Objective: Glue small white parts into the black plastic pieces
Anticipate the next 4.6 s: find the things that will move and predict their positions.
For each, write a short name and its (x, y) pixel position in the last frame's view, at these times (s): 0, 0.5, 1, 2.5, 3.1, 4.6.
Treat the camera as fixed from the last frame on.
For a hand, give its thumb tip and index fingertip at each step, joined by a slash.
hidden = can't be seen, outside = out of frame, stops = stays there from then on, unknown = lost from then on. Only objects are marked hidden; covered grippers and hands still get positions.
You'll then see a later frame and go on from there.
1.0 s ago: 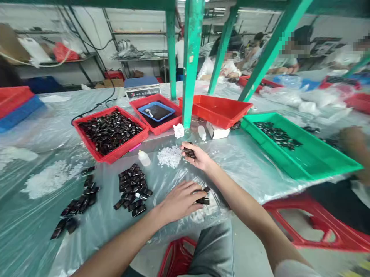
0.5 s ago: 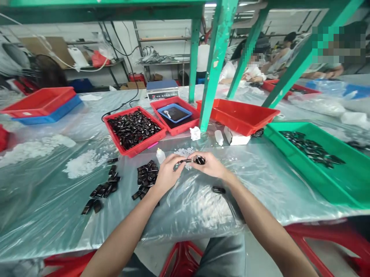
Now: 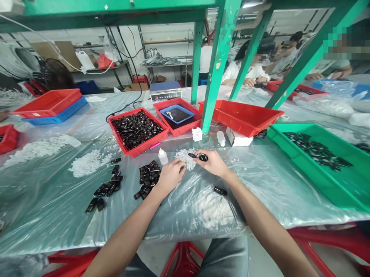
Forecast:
handful of black plastic pieces: (202, 157) (201, 158) (197, 163) (203, 159) (208, 158) (194, 164)
black plastic piece: (193, 155) (191, 156) (186, 162) hidden hidden hidden
black plastic piece: (220, 191) (220, 191) (220, 191) (220, 191) (202, 182) (183, 163)
left hand: (183, 168)/(186, 168) (181, 164)/(183, 168) (184, 158)/(184, 161) (203, 182)/(208, 173) (203, 182)/(208, 180) (180, 159)/(181, 160)
right hand: (194, 158)/(194, 158) (192, 159)/(193, 159) (188, 165)/(189, 166) (197, 146)/(195, 153) (200, 150)/(202, 151) (186, 165)/(187, 166)

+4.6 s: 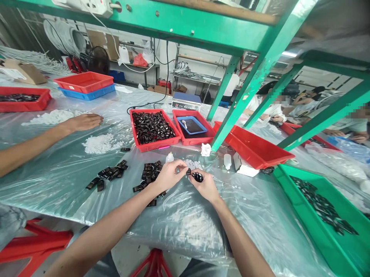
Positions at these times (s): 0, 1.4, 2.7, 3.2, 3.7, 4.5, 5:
handful of black plastic pieces: (197, 176) (196, 183) (80, 169) hidden hidden hidden hidden
right hand: (189, 175)/(189, 176) (190, 169)/(189, 176) (78, 174)/(76, 161) (173, 155)/(176, 156) unknown

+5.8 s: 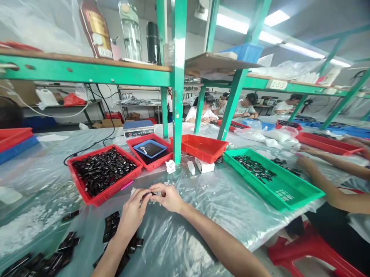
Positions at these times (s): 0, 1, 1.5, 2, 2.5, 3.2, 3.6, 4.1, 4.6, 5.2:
small translucent glue bottle: (135, 194) (135, 194) (135, 194) (135, 194) (135, 194) (134, 194) (133, 187) (128, 194) (137, 191) (132, 190)
small stack of black plastic pieces: (154, 193) (156, 193) (164, 181) (157, 191) (156, 194) (160, 183) (159, 185) (159, 186) (160, 183) (158, 188)
left hand: (149, 195)/(152, 193) (152, 191)/(152, 192) (159, 198)/(159, 200) (154, 195)/(154, 188) (154, 195)/(156, 192) (140, 197)/(136, 192) (134, 185)/(134, 183) (127, 186)/(132, 192) (134, 185)/(140, 187) (133, 185)/(138, 184)
right hand: (149, 198)/(148, 190) (155, 197)/(154, 194) (164, 185)/(163, 182) (157, 196)/(156, 194) (157, 198)/(154, 192) (160, 189)/(161, 182) (159, 189)/(159, 183) (159, 190)/(159, 183) (161, 188)/(161, 181) (159, 191)/(157, 186)

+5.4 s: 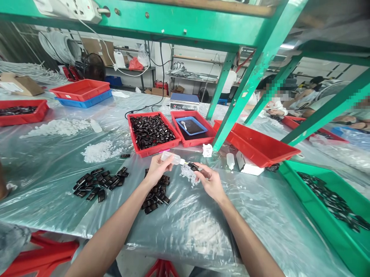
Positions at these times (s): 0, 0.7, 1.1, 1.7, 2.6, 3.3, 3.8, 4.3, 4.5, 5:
small stack of black plastic pieces: (193, 166) (193, 167) (193, 167) (193, 167) (193, 166) (192, 168) (190, 171) stops
left hand: (174, 154)/(177, 157) (174, 154)/(176, 159) (174, 155)/(176, 159) (177, 158)/(178, 158) (176, 156)/(177, 159) (174, 155)/(175, 160) (177, 158)/(177, 162) (176, 158)/(176, 164) (176, 159)/(176, 164) (179, 163)/(178, 163)
right hand: (195, 170)/(192, 163) (194, 171)/(191, 163) (194, 171)/(191, 163) (194, 171)/(192, 163) (194, 171)/(191, 163) (193, 171)/(190, 166) (192, 174)/(189, 169) stops

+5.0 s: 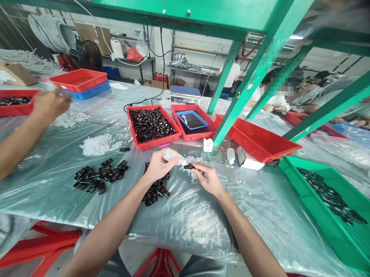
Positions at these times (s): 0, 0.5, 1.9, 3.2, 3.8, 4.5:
small translucent glue bottle: (173, 156) (173, 157) (172, 146) (172, 154) stops
small stack of black plastic pieces: (190, 166) (189, 167) (199, 160) (201, 156) (194, 161) (192, 166)
left hand: (180, 157)/(178, 158) (179, 155)/(178, 157) (176, 149)/(174, 144) (184, 171)/(183, 175) (187, 159)/(186, 161) (189, 163)/(187, 165)
right hand: (192, 169)/(187, 165) (192, 169)/(187, 165) (199, 163)/(198, 157) (201, 160)/(201, 156) (196, 165)/(193, 159) (194, 169)/(191, 162)

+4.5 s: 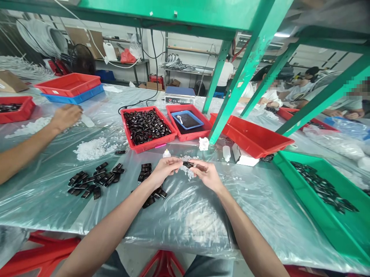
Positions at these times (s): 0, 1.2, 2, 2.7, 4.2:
small stack of black plastic pieces: (188, 165) (187, 165) (186, 165) (197, 160) (245, 210)
left hand: (185, 162)/(183, 164) (181, 161)/(186, 160) (184, 163)/(185, 162) (176, 158)/(180, 157) (160, 144)/(163, 143)
right hand: (190, 167)/(187, 161) (188, 167)/(185, 164) (187, 168)/(184, 166) (197, 165)/(198, 160) outside/(173, 276)

